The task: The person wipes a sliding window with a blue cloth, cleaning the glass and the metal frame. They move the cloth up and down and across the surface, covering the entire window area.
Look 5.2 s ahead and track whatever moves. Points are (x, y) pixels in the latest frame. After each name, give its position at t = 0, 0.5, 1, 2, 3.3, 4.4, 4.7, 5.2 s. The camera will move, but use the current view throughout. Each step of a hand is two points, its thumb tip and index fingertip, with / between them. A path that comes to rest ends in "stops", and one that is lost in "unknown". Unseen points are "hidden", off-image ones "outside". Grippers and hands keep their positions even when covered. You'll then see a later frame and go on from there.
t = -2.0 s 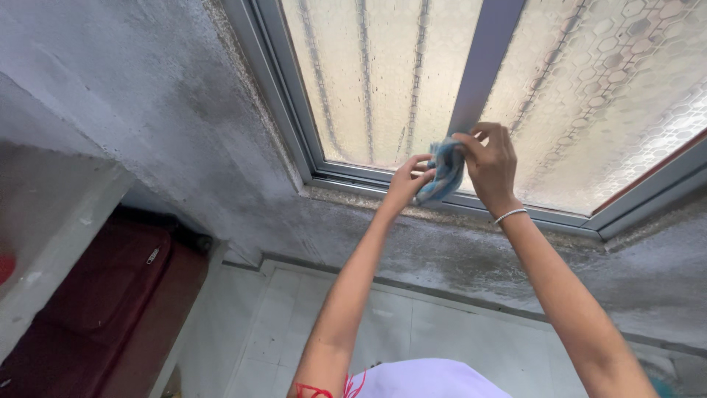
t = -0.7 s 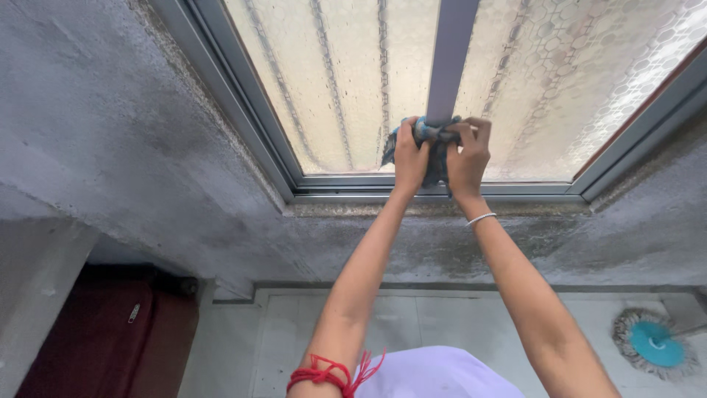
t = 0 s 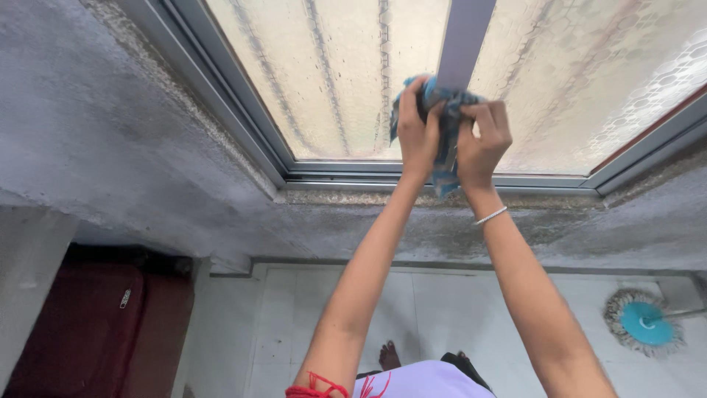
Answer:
blue cloth: (445, 119) (428, 179) (438, 120) hidden hidden hidden hidden hidden
left hand: (437, 103)/(424, 79) (423, 174)/(415, 156) (425, 116)/(412, 95) unknown
right hand: (467, 113)/(466, 111) (443, 177)/(441, 175) (466, 121)/(475, 108) unknown

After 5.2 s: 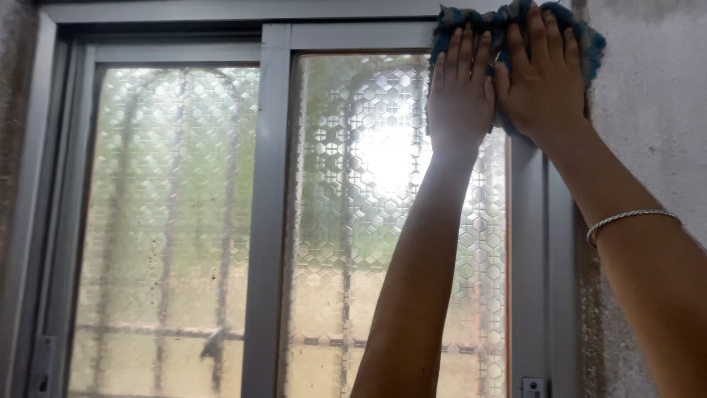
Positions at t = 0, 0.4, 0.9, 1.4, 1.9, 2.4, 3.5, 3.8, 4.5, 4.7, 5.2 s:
blue cloth: (511, 64) (532, 107) (471, 142) (321, 110) (305, 95) (304, 187) (367, 106) (464, 77) (538, 147) (530, 201) (549, 326)
left hand: (487, 74)/(483, 32) (510, 120)/(505, 78) (443, 161)/(439, 118) (291, 130)/(279, 93) (279, 112)/(257, 77) (288, 213)/(255, 173) (343, 129)/(331, 90) (436, 97)/(422, 53) (515, 171)/(507, 130) (506, 229)/(494, 188) (524, 354)/(510, 307)
right hand: (502, 67)/(515, 27) (527, 112)/(544, 71) (451, 139)/(464, 104) (298, 110)/(303, 74) (276, 91)/(273, 59) (276, 186)/(269, 154) (348, 109)/(348, 78) (453, 78)/(456, 47) (533, 151)/(536, 111) (520, 210)/(526, 170) (541, 332)/(542, 289)

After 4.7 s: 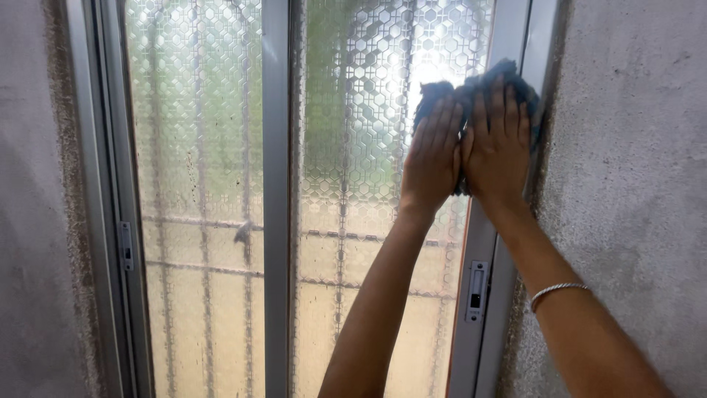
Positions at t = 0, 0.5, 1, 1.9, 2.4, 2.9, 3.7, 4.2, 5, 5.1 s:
blue cloth: (481, 119) (481, 219) (509, 75) (442, 141) (315, 108) (267, 161) (254, 208) (263, 305) (271, 370) (271, 380)
left hand: (460, 144)/(454, 108) (461, 240)/(456, 206) (486, 100)/(480, 60) (417, 159)/(419, 122) (290, 118)/(284, 87) (252, 178)/(232, 151) (245, 216)/(233, 188) (256, 306)/(249, 281) (257, 378)/(254, 350) (258, 387)/(253, 359)
right hand: (470, 127)/(480, 90) (471, 223)/(478, 191) (497, 78)/(506, 34) (428, 141)/(447, 109) (298, 101)/(309, 71) (255, 163)/(261, 136) (242, 195)/(243, 188) (260, 298)/(252, 284) (271, 370)/(265, 362) (273, 381)/(266, 371)

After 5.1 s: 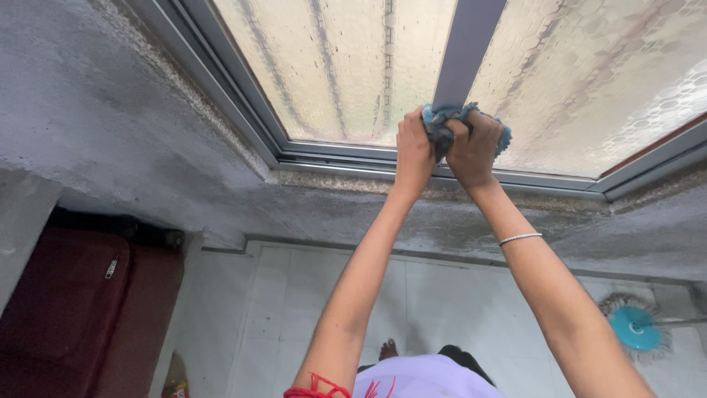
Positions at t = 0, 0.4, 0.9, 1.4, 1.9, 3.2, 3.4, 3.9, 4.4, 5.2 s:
blue cloth: (456, 129) (451, 162) (514, 179) (614, 200) outside outside outside outside outside outside
left hand: (433, 137)/(424, 105) (427, 167)/(420, 139) (497, 195)/(487, 167) (599, 220)/(596, 191) (690, 183)/outside outside outside outside (525, 89)/(484, 59) (443, 112)/(434, 131)
right hand: (452, 128)/(450, 120) (448, 164)/(442, 152) (515, 193)/(508, 177) (621, 216)/(618, 202) outside outside unknown

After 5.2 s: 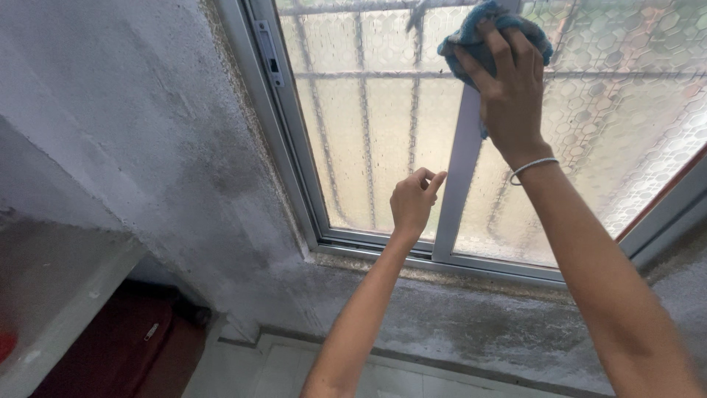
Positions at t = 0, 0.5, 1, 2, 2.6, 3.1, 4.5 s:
blue cloth: (495, 50) (453, 195) (457, 149) (479, 128) outside hidden hidden
left hand: (442, 175)/(438, 189) (442, 208)/(427, 189) (418, 128)/(415, 117) (470, 126)/(451, 106) outside unknown
right hand: (483, 81)/(461, 64) (451, 191)/(449, 179) (475, 134)/(486, 120) (472, 130)/(489, 111) outside unknown

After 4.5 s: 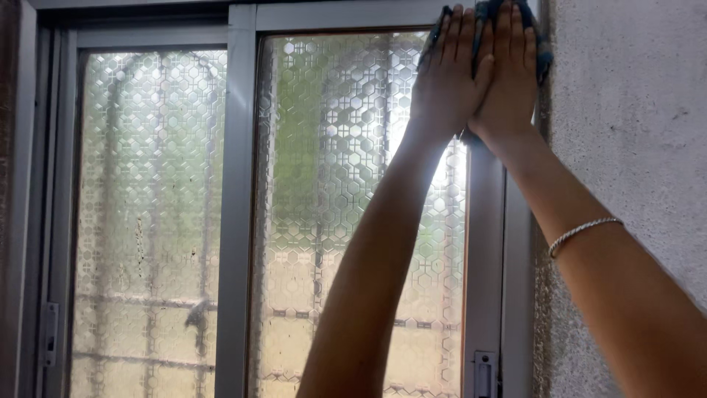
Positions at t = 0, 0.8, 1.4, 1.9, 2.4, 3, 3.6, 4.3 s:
blue cloth: (486, 57) (488, 214) (467, 187) (336, 164) (156, 149) (161, 77) (61, 83) (74, 142)
left hand: (488, 55)/(466, 10) (498, 227)/(470, 176) (479, 204)/(451, 155) (333, 175)/(309, 127) (122, 149)/(96, 116) (37, 134)/(13, 100) (8, 133)/outside (9, 195)/(4, 168)
right hand: (465, 75)/(496, 20) (458, 218)/(497, 175) (434, 198)/(473, 151) (313, 169)/(340, 130) (132, 152)/(131, 120) (138, 72)/(158, 40) (49, 100)/(28, 68) (60, 157)/(47, 122)

